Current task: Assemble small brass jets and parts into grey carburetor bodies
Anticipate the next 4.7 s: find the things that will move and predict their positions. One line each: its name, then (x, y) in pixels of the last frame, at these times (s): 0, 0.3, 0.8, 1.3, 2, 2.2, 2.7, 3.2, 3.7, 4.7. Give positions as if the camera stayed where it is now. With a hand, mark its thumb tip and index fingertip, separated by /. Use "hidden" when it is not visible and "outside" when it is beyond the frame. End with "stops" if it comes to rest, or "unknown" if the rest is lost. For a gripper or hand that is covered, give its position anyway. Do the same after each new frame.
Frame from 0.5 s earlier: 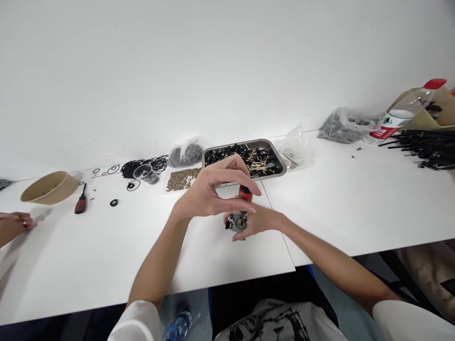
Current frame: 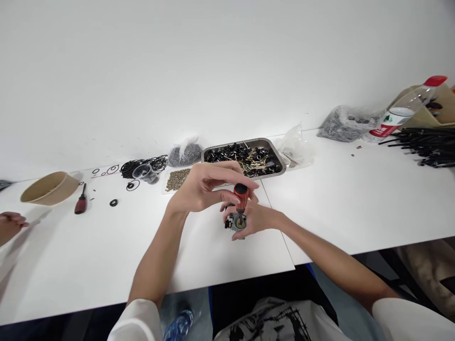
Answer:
red-handled screwdriver: (241, 199) (242, 198) (239, 197) (244, 205) (254, 213) (251, 212) (261, 218) (248, 209) (250, 213) (257, 213)
left hand: (242, 201)/(259, 186) (243, 196)/(261, 188) (249, 174)/(230, 199) (257, 194)/(226, 199) (264, 178)/(225, 200) (258, 175)/(222, 195) (280, 178)/(257, 197) (268, 163)/(259, 176) (269, 184)/(256, 193) (279, 184)/(266, 187)

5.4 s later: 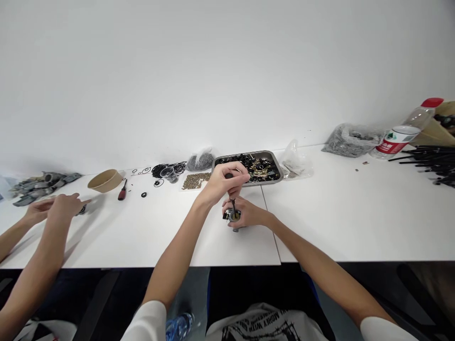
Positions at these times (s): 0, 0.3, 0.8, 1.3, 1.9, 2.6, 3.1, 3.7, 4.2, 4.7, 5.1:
red-handled screwdriver: (232, 193) (230, 195) (226, 194) (234, 195) (230, 198) (223, 194) (199, 192) (202, 198) stops
grey carburetor body: (232, 216) (232, 214) (232, 215) (233, 215) (233, 215) (233, 216) (235, 216) (254, 208) (349, 181) (352, 180) (355, 178)
left hand: (251, 179)/(244, 180) (243, 170)/(237, 180) (231, 184)/(223, 189) (254, 178)/(248, 185) (234, 200)/(231, 202) (217, 160)/(213, 175) (187, 181)/(186, 185) (185, 178)/(191, 181) (186, 180)/(192, 179) (187, 180)/(193, 181) (187, 179)/(191, 186)
right hand: (230, 224)/(224, 215) (229, 224)/(225, 215) (230, 224)/(224, 215) (230, 224)/(224, 214) (230, 224)/(223, 214) (230, 225)/(224, 216) (230, 223)/(230, 211) (254, 212)/(253, 206) (349, 182)/(349, 177) unknown

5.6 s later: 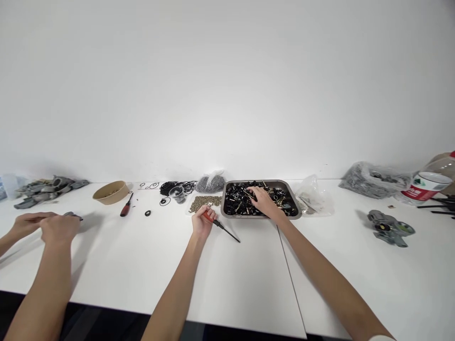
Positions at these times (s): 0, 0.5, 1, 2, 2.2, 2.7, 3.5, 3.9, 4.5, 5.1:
red-handled screwdriver: (218, 224) (224, 224) (229, 227) (225, 224) stops
thin brass shaft: hidden hidden hidden hidden (230, 196) (219, 208) (219, 212) (217, 211) (220, 210) (222, 210)
small black plastic lever: hidden hidden hidden hidden hidden hidden (255, 201) (240, 201) (228, 211) (225, 210)
left hand: (208, 207)/(208, 210) (219, 218)/(217, 210) (223, 219)/(221, 216) (220, 216)/(217, 212) (216, 206)/(213, 202) (218, 208)/(216, 207) (216, 207)/(214, 207) (218, 207)/(217, 206) (220, 207)/(219, 207) (223, 211)/(222, 209)
right hand: (254, 197)/(247, 190) (257, 197)/(249, 194) (253, 198)/(246, 198) (252, 199)/(242, 192) (241, 205)/(229, 199) (232, 220)/(217, 218) (255, 204)/(252, 204) (241, 204)/(237, 202) (230, 213)/(227, 209) (226, 210)/(226, 208)

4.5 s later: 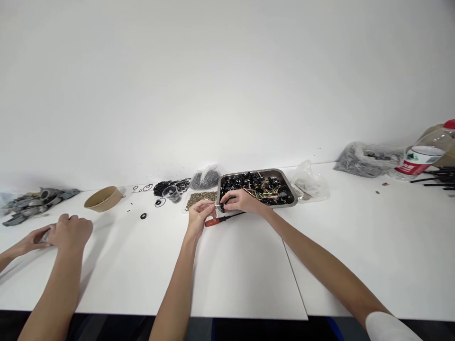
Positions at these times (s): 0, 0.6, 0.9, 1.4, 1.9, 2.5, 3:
thin brass shaft: (215, 206) (216, 206) (218, 209) (219, 211) (213, 209) (214, 216) (241, 228)
small black plastic lever: (223, 207) (220, 206) (221, 208) (222, 210) (212, 205) (216, 212) (246, 228)
left hand: (215, 203)/(214, 203) (218, 207)/(218, 205) (220, 209)/(217, 207) (223, 214)/(221, 207) (215, 208)/(213, 208) (220, 214)/(215, 211) (248, 236)/(243, 230)
right hand: (225, 208)/(222, 204) (221, 205)/(221, 204) (222, 205)/(222, 204) (220, 208)/(222, 206) (222, 205)/(221, 205) (268, 209)/(265, 209) (269, 222)/(268, 222)

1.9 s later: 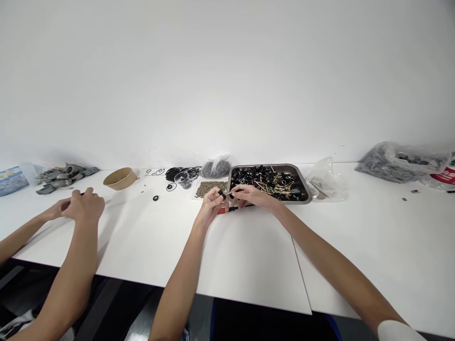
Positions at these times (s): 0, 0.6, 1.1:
thin brass shaft: (223, 197) (223, 204) (250, 219)
small black plastic lever: (222, 193) (226, 200) (255, 219)
left hand: (225, 196)/(222, 196) (230, 202)/(225, 200) (256, 227)/(251, 221)
right hand: (232, 194)/(230, 195) (281, 202)/(276, 203) (280, 216)/(278, 216)

